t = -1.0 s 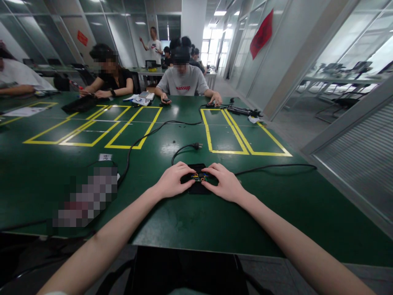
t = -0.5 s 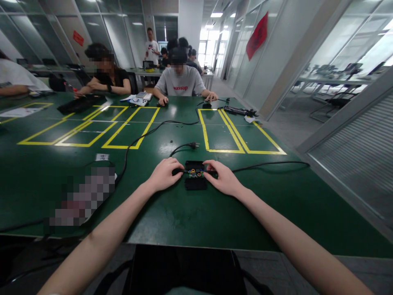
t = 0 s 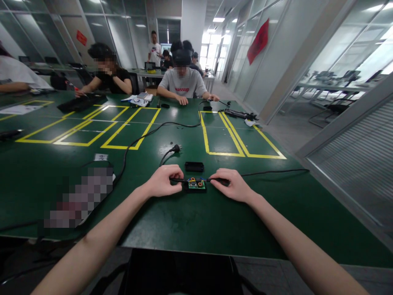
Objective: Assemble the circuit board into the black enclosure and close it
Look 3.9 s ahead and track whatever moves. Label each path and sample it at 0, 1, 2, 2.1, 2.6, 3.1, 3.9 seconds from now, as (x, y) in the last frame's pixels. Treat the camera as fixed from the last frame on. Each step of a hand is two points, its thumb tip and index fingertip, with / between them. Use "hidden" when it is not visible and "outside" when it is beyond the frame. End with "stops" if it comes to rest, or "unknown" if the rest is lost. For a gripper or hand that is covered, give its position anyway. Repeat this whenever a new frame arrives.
left hand: (179, 184)/(180, 184) (183, 181)/(183, 184) (185, 170)/(186, 163) (185, 170)/(186, 165) (185, 171)/(187, 166) (186, 172)/(187, 168) (184, 174)/(187, 171)
right hand: (211, 180)/(209, 183) (207, 182)/(206, 185) (202, 172)/(202, 167) (202, 171)/(201, 166) (203, 172)/(201, 167) (204, 173)/(201, 168) (206, 174)/(202, 173)

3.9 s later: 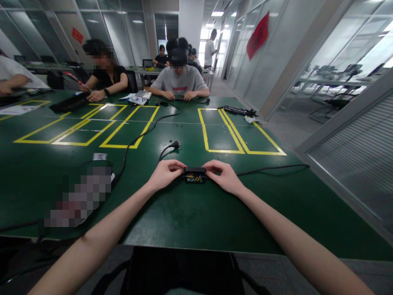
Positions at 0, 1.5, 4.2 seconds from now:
black enclosure lid: (195, 170) (203, 177) (256, 144)
black enclosure base: (195, 182) (203, 184) (255, 147)
left hand: (184, 172)/(186, 169) (192, 183)/(202, 171) (195, 188)/(197, 187)
right hand: (206, 172)/(202, 171) (206, 168)/(203, 170) (257, 147)/(260, 145)

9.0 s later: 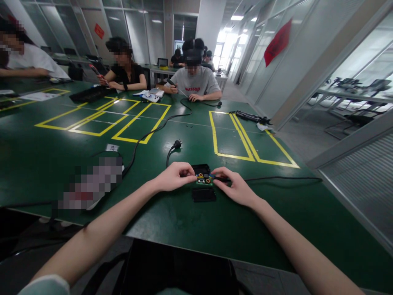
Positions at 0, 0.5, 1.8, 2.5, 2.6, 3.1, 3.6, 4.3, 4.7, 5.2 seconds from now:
circuit board with power cords: (204, 179) (203, 190) (201, 184) (201, 185) (201, 185) (201, 185) (201, 185) hidden hidden hidden
black enclosure lid: (201, 169) (201, 169) (201, 169) (203, 172) (202, 174) (203, 174) (204, 175) (206, 183) (205, 184) (208, 184)
left hand: (198, 178)/(192, 180) (194, 192)/(193, 191) (190, 182)/(187, 187) (191, 174)/(194, 169) (191, 173)/(194, 167) (192, 175)/(194, 171) (191, 177)/(195, 174) (198, 184)/(199, 182) (205, 189)/(195, 187) (203, 194)/(206, 179)
right hand: (214, 182)/(210, 178) (213, 191)/(215, 195) (213, 187)/(210, 191) (210, 176)/(205, 166) (210, 175)/(205, 170) (211, 176)/(206, 170) (213, 173)/(208, 176) (206, 189)/(204, 184) (207, 188)/(205, 185) (208, 173)/(214, 189)

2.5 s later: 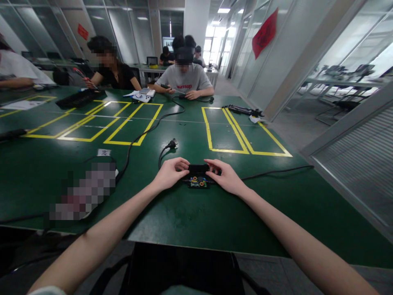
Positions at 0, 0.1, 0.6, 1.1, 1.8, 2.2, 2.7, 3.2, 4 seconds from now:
black enclosure lid: (198, 170) (198, 171) (198, 171) (199, 173) (201, 180) (200, 181) (203, 181) (209, 181) (207, 184)
black enclosure base: (198, 187) (198, 187) (198, 187) (198, 187) (201, 187) (200, 190) (204, 187) (209, 188) (207, 190)
left hand: (188, 172)/(190, 167) (188, 171)/(190, 165) (188, 173)/(190, 169) (187, 176)/(191, 172) (195, 181)/(195, 180) (202, 186)/(192, 185) (201, 191)/(203, 176) (204, 190)/(209, 178) (204, 191)/(203, 181)
right hand: (206, 172)/(201, 163) (206, 172)/(201, 167) (207, 173)/(202, 167) (208, 169)/(204, 173) (203, 186)/(201, 181) (203, 185)/(202, 182) (204, 169)/(211, 185) (206, 170)/(220, 183) (206, 193)/(212, 184)

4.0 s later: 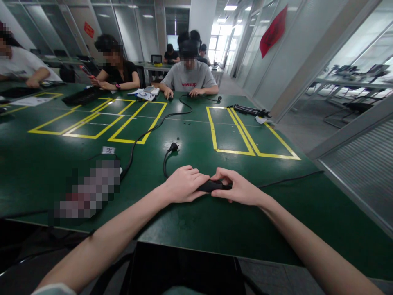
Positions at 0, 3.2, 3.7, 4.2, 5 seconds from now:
circuit board with power cords: hidden (280, 150) (268, 150) (258, 151) (203, 191)
black enclosure base: (211, 191) (272, 150) (261, 151) (250, 152) (198, 211)
left hand: (208, 192)/(206, 181) (203, 190)/(205, 189) (203, 191)/(205, 190) (203, 190)/(204, 189) (203, 207)/(193, 191)
right hand: (210, 194)/(216, 185) (272, 150)/(280, 148) unknown

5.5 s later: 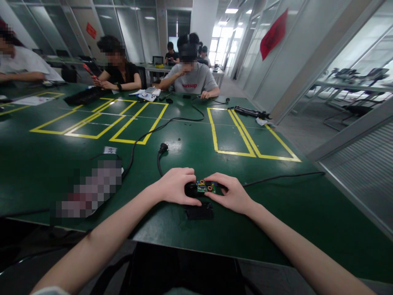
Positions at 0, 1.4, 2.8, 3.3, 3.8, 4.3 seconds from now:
black enclosure base: (199, 212) (199, 212) (199, 212) (201, 189) (200, 188) (200, 185)
left hand: (202, 206)/(190, 189) (199, 195)/(200, 180) (190, 189)/(187, 191) (189, 184)/(190, 184) (190, 183)/(187, 187) (190, 179)/(187, 184)
right hand: (206, 192)/(203, 184) (200, 192)/(198, 187) (214, 188)/(212, 192) (214, 183)/(212, 186) (214, 185)/(210, 188) (214, 181)/(207, 182)

